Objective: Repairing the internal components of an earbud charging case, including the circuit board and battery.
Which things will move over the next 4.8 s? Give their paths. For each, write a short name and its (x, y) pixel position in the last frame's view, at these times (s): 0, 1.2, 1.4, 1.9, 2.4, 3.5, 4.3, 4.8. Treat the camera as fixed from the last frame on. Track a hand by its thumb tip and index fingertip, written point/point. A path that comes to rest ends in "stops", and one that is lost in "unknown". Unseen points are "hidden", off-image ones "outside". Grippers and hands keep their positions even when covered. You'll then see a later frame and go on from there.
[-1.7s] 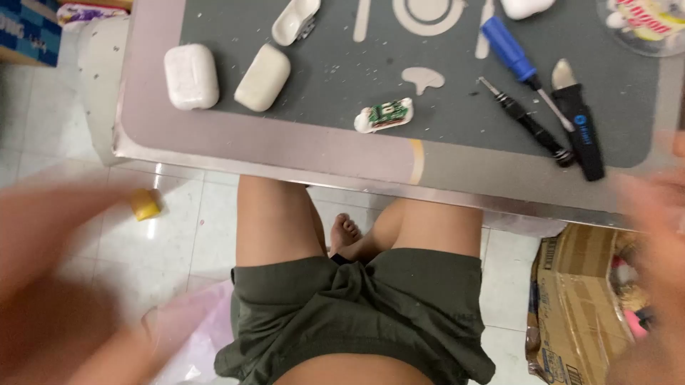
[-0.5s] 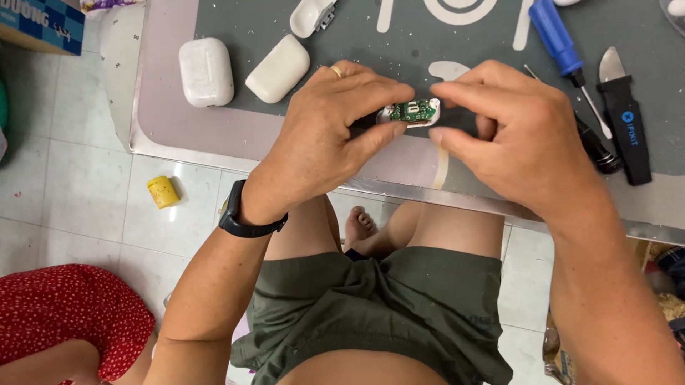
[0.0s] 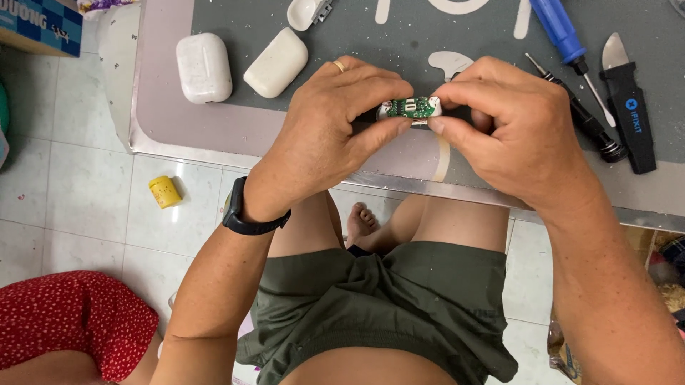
white earbud case inner assembly with green circuit board and battery: (410, 109) (407, 103) (410, 103) (413, 105) (413, 113) (410, 115) (414, 108) (439, 95)
left hand: (404, 127)/(412, 99) (403, 115)/(410, 90) (401, 114)/(411, 90) (402, 120)/(410, 96) (398, 138)/(411, 107) (420, 146)/(436, 89) (416, 147)/(450, 48) (406, 138)/(414, 95)
right hand: (440, 121)/(437, 102) (430, 130)/(435, 100) (430, 129)/(436, 108) (433, 130)/(436, 103) (436, 130)/(436, 102) (435, 134)/(437, 111) (437, 124)/(442, 102) (451, 119)/(451, 87)

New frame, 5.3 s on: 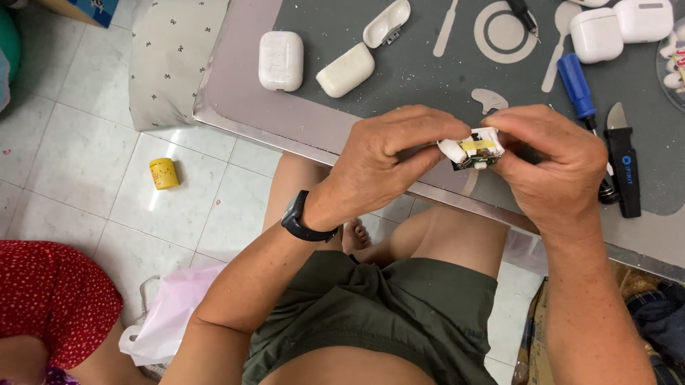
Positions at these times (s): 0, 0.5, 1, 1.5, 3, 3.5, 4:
white earbud case inner assembly with green circuit board and battery: (472, 148) (466, 141) (465, 141) (463, 140) (469, 128) stops
left hand: (436, 156)/(466, 134) (444, 156)/(459, 123) (446, 155)/(462, 127) (446, 154)/(461, 124) (449, 139)/(458, 107) stops
right hand: (479, 151)/(488, 121) (475, 152)/(483, 121) (470, 162)/(480, 125) (470, 162)/(481, 131) (479, 137)/(493, 110) (494, 154)/(495, 115) (481, 149)/(489, 134)

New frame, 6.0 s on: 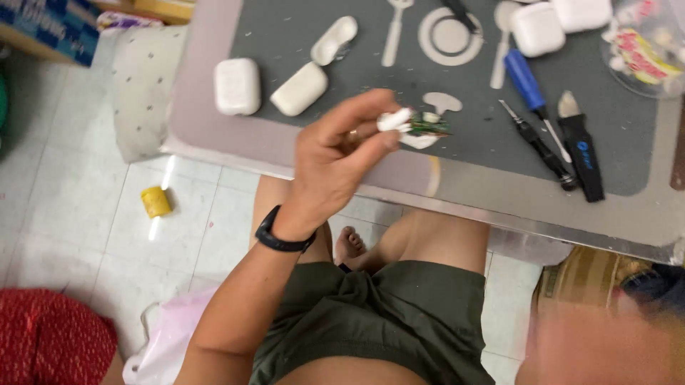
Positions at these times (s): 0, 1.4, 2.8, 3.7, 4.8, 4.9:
white earbud case inner assembly with green circuit board and battery: (414, 127) (409, 139) stops
left hand: (390, 140)/(383, 93) (396, 144)/(395, 109) (385, 151)/(394, 124) (379, 159)/(392, 145) (381, 159)/(391, 139) (386, 162)/(394, 134)

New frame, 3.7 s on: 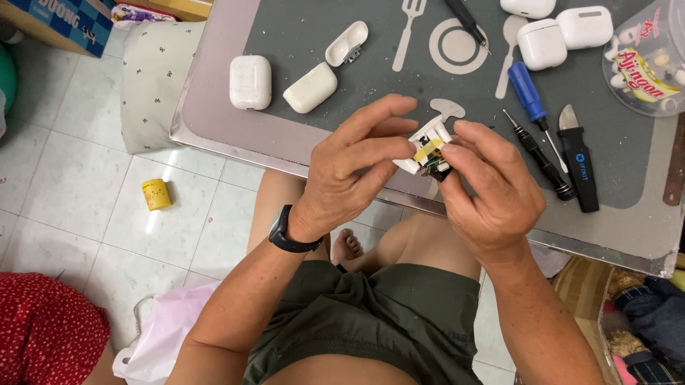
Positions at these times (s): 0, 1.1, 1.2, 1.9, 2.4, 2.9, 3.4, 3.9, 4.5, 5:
left hand: (397, 165)/(413, 153) (399, 166)/(412, 147) (404, 169)/(417, 143) (411, 163)/(416, 128) (411, 161)/(420, 122) (414, 159)/(424, 120) (410, 160)/(425, 115) (410, 160)/(425, 116) (408, 159)/(426, 115) (410, 161)/(421, 113)
right hand: (447, 157)/(447, 147) (449, 157)/(458, 140) (446, 157)/(460, 135) (440, 168)/(455, 127) (460, 153)/(459, 126) (438, 167)/(449, 125) (458, 157)/(462, 114) (455, 156)/(463, 114) (450, 160)/(467, 119) (449, 159)/(461, 121)

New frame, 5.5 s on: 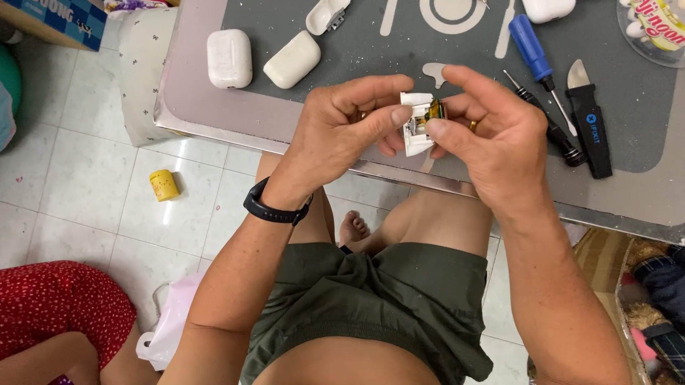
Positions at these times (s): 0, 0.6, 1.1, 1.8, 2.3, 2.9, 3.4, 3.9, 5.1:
white earbud case inner assembly with green circuit board and battery: (421, 121) (424, 127) (422, 123) (421, 117) (419, 115) (415, 102) (412, 99) (411, 95) (414, 93)
small grey metal piece: (413, 126) (415, 127) (416, 128) (416, 122) (414, 118) (416, 113) (409, 111) (411, 110) (474, 96)
left hand: (403, 120)/(412, 88) (407, 128)/(418, 100) (402, 123)/(414, 90) (400, 116)/(414, 86) (399, 112)/(410, 84) (401, 115)/(407, 75) (395, 109)/(400, 76) stops
right hand: (436, 133)/(446, 71) (426, 145)/(425, 60) (437, 129)/(441, 56) (438, 132)/(458, 54) (442, 128)/(460, 63) (422, 125)/(426, 106) (419, 128)/(414, 108) (416, 118)/(420, 104) (474, 111)/(478, 100)

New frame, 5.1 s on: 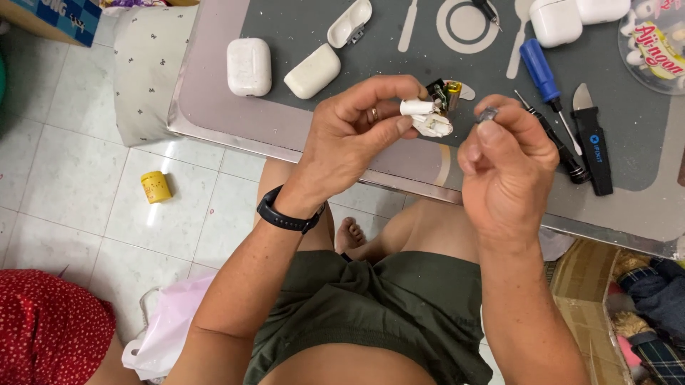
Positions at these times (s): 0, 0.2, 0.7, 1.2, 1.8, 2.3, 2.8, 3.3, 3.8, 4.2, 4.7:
white earbud case inner assembly with green circuit board and battery: (430, 110) (431, 111) (431, 112) (429, 109) (428, 109) (428, 111) (427, 114) (430, 117) (426, 112) (423, 109) (417, 104)
small grey metal piece: (487, 115) (494, 118) (496, 113) (508, 107) (486, 105) (469, 122) (458, 128) (481, 116) hidden hidden hidden
left hand: (408, 128)/(417, 89) (409, 128)/(417, 89) (411, 127)/(424, 91) (409, 128)/(419, 91) (406, 126)/(414, 86) (407, 125)/(413, 80) (404, 129)/(409, 76) (406, 129)/(410, 75) (409, 131)/(416, 82) (410, 123)/(415, 92) (407, 124)/(415, 89)
right hand: (486, 130)/(491, 120) (497, 132)/(507, 115) (501, 129)/(513, 115) (526, 121)/(514, 113) (500, 116)/(502, 105) (466, 129)/(497, 110) (458, 133)/(477, 125) (481, 130)/(487, 120) (440, 133)/(441, 127) (428, 130)/(430, 120) (436, 118)/(434, 108)

